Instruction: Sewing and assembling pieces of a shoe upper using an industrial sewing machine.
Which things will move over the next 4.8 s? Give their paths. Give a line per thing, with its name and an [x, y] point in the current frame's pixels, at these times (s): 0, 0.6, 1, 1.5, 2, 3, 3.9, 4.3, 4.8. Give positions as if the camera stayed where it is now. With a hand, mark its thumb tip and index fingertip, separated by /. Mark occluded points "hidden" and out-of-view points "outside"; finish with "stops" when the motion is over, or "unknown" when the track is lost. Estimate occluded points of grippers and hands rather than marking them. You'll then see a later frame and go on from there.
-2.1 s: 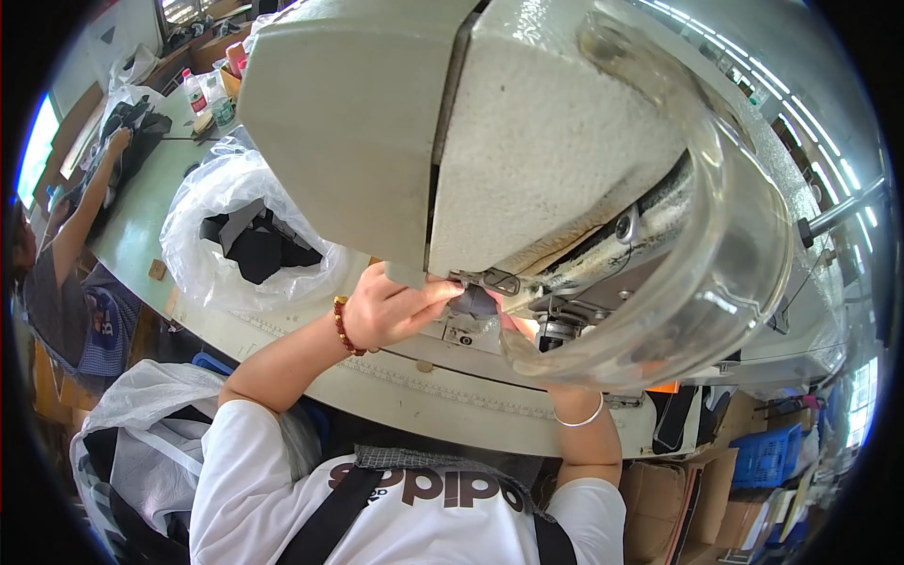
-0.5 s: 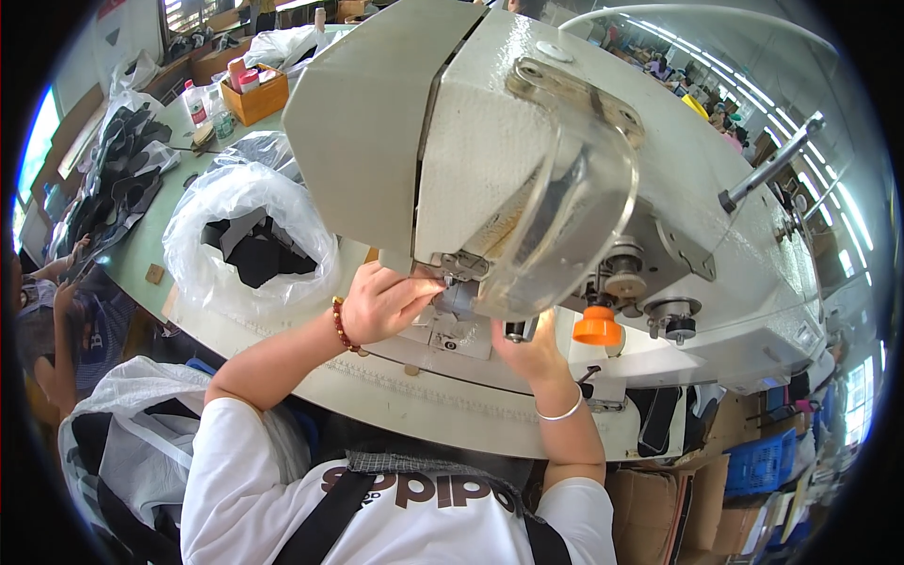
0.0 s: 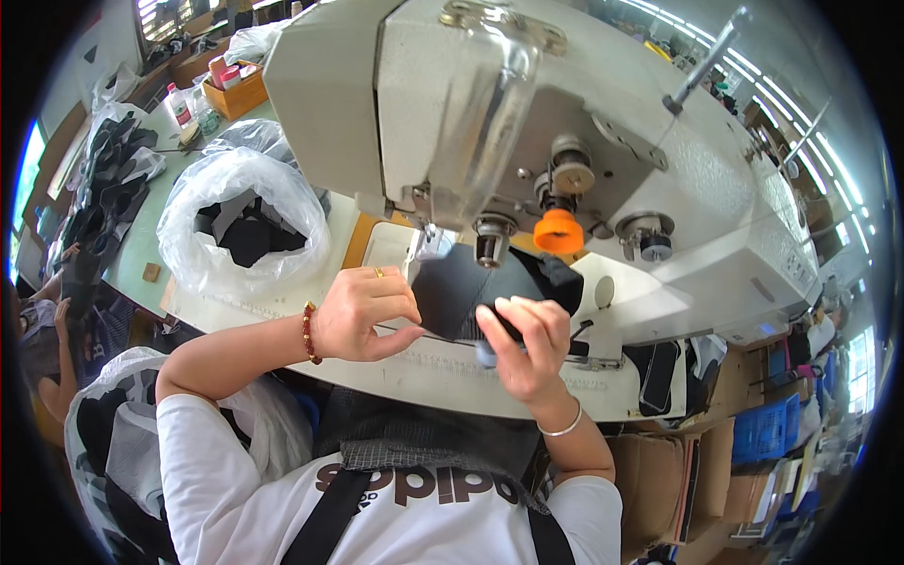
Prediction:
black and gray shoe upper: [483, 288] [501, 377] [528, 362] [525, 368] [558, 452] [593, 522] hidden hidden hidden
black and gray shoe upper: hidden hidden hidden hidden hidden hidden [174, 438] [201, 456] [165, 383]
left hand: [413, 327]/[413, 322] [469, 331]/[509, 328] [535, 350]/[522, 358] [522, 345]/[516, 360] [543, 400]/[540, 380] [451, 338]/[468, 336] [179, 321]/[179, 302] [208, 485]/[198, 419] [151, 367]/[170, 328]
right hand: [493, 330]/[487, 313] [554, 406]/[546, 391] [605, 344]/[618, 319] [584, 365]/[597, 336] [612, 460]/[626, 445] [656, 528]/[657, 525] [444, 443]/[425, 420] [421, 445]/[398, 429] [413, 435]/[390, 413]

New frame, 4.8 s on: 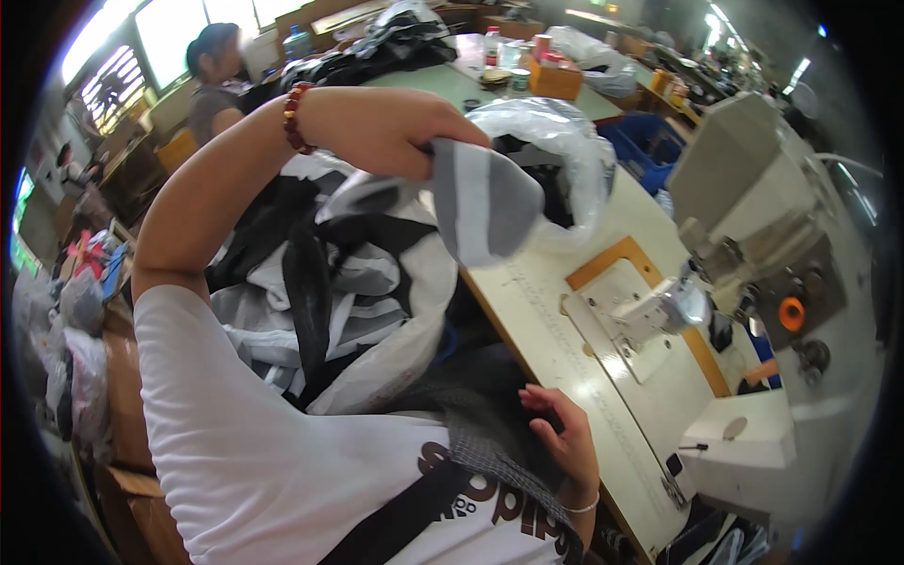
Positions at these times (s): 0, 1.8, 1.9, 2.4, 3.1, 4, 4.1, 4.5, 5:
black and gray shoe upper: [441, 202] [630, 415] [631, 411] [633, 378] [631, 356] [626, 354] [626, 354] [629, 357] [634, 367]
dark fabric lining piece: hidden hidden hidden hidden hidden hidden hidden [537, 164] [617, 306]
left hand: [429, 183]/[472, 177] [652, 402]/[671, 398] [652, 399]/[672, 393] [653, 321]/[651, 339] [642, 328]/[638, 337] [532, 167]/[535, 159] [530, 163]/[531, 159] [534, 159]/[529, 159] [636, 291]/[647, 279]
right hand: [528, 420]/[530, 390] [697, 392]/[677, 382] [702, 388]/[681, 381] [680, 333]/[688, 328] [689, 339]/[686, 313] [690, 336]/[687, 309] [689, 332]/[686, 306] stops

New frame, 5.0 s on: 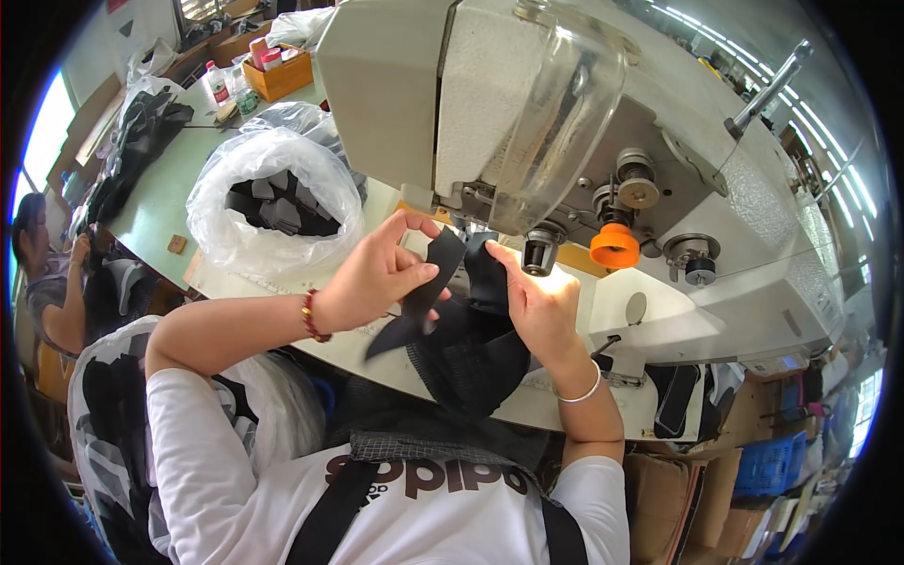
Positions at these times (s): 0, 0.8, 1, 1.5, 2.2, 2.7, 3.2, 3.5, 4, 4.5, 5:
dark fabric lining piece: [421, 294] [438, 294] [442, 296] [434, 308] [437, 312] [442, 311] [442, 309] [441, 309] [440, 308] stops
left hand: [430, 267]/[437, 244] [448, 288]/[480, 267] [449, 283]/[474, 267] [450, 280]/[455, 276] [451, 285]/[455, 278] [451, 283]/[457, 275] [451, 284]/[458, 272] [451, 279]/[460, 268] [453, 278]/[467, 261] stops
right hand: [515, 266]/[492, 241] [512, 265]/[497, 246] [509, 279]/[506, 272] [515, 279]/[499, 259] [516, 289]/[504, 285] [514, 286]/[504, 278] [514, 286]/[501, 270] [513, 283]/[501, 269] [520, 283]/[502, 262] stops

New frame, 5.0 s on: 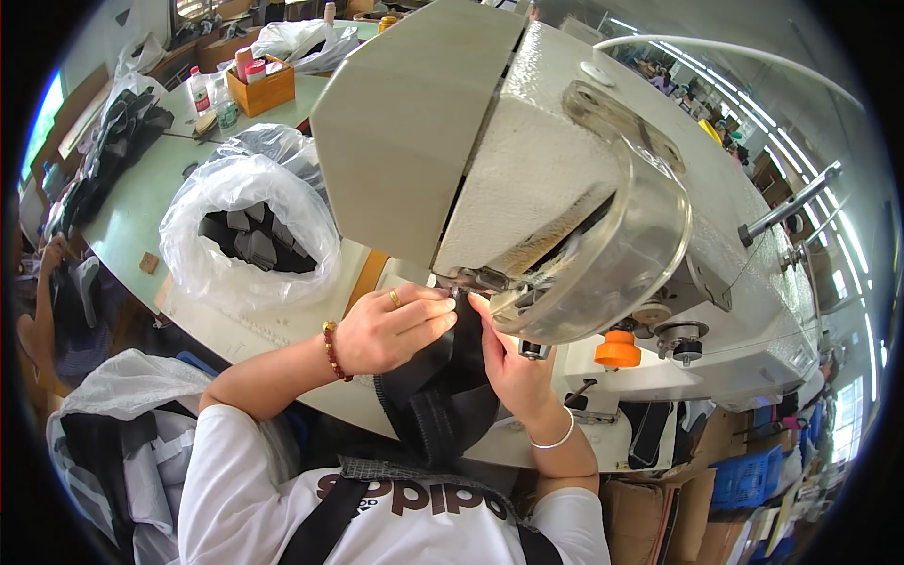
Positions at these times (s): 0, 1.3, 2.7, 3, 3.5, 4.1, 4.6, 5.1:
black and gray shoe upper: [442, 387] [448, 390] [467, 406] [469, 404] [477, 404] [479, 407] [467, 378] [486, 381]
dark fabric lining piece: [417, 357] [333, 253] [406, 401] [406, 399] [410, 391] [411, 383] [407, 313] [412, 310]
left hand: [430, 329]/[451, 320] [425, 288]/[443, 286] [412, 377]/[433, 370] [414, 376]/[434, 371] [420, 358]/[439, 350] [417, 348]/[441, 335] [430, 346]/[426, 332] [445, 366]/[443, 342]
right hand: [496, 327]/[481, 305] [475, 344]/[467, 349] [481, 364]/[472, 349] [482, 364]/[483, 352] [501, 352]/[491, 333] [501, 334]/[494, 320] [500, 329]/[502, 318] [525, 312]/[531, 304]

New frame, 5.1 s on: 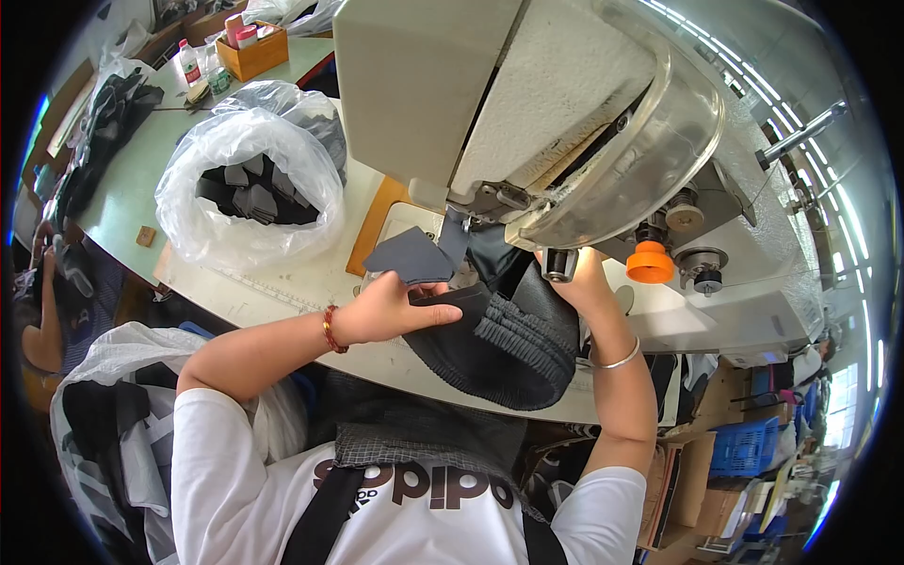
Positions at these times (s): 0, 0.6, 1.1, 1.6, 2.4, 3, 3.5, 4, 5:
black and gray shoe upper: [497, 328] [477, 328] [473, 333] [450, 344] [447, 337] [444, 349] [469, 331] [487, 314] [456, 340]
dark fabric lining piece: [421, 254] [424, 252] [428, 251] [425, 245] [419, 267] [419, 280] [417, 311] [407, 317] [404, 305]
left hand: [456, 311]/[453, 288] [465, 304]/[478, 288] [441, 324]/[464, 291] [424, 313]/[446, 284] [422, 299]/[430, 260] [447, 304]/[451, 282] [437, 323]/[446, 287] [443, 309]/[452, 290] [436, 306]/[451, 294]
right hand: [536, 257]/[542, 249] [484, 383]/[509, 332] [513, 317]/[503, 271] [485, 317]/[482, 286] [470, 304]/[465, 291] [449, 340]/[476, 306] [454, 320]/[471, 305] [451, 354]/[455, 316] [477, 300]/[475, 290]

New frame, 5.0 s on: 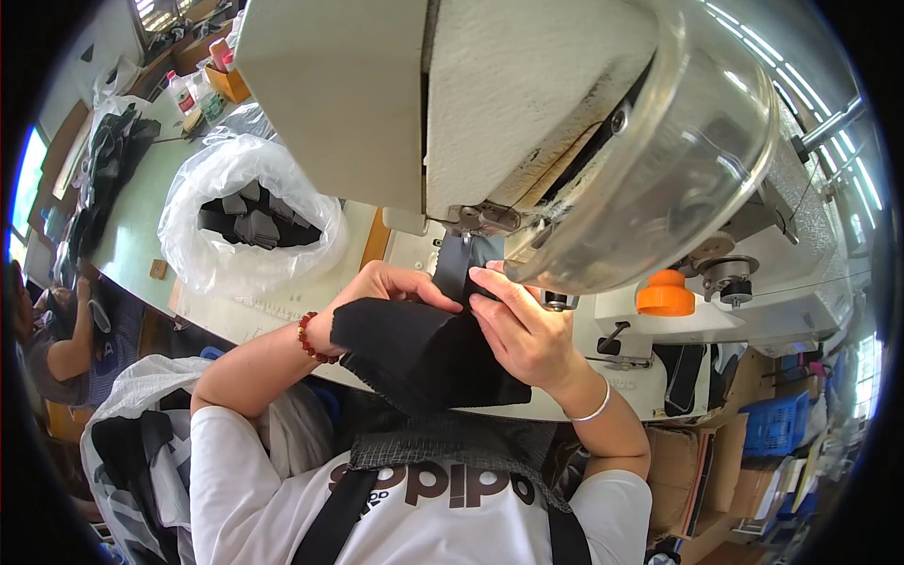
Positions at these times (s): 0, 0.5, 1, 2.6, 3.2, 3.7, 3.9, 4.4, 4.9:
black and gray shoe upper: [466, 353] [456, 356] [453, 345] [483, 362] [468, 346] [449, 342] [454, 336] [467, 377] [464, 341]
dark fabric lining piece: [410, 322] [401, 305] [405, 270] [431, 326] [409, 319] [409, 272] [413, 292] [424, 334] [414, 294]
left hand: [442, 321]/[457, 306] [432, 313]/[433, 311] [440, 309]/[442, 303] [455, 321]/[466, 312] [430, 293]/[445, 260] [441, 286]/[453, 276] [442, 293]/[460, 279] [440, 332]/[452, 279] [424, 293]/[446, 279]
right hand: [485, 309]/[481, 299] [502, 311]/[509, 310] [515, 307]/[492, 263] [520, 294]/[514, 272] [446, 376]/[484, 301] [454, 325]/[495, 287] [436, 339]/[466, 299] [470, 334]/[462, 305] [477, 340]/[487, 297]

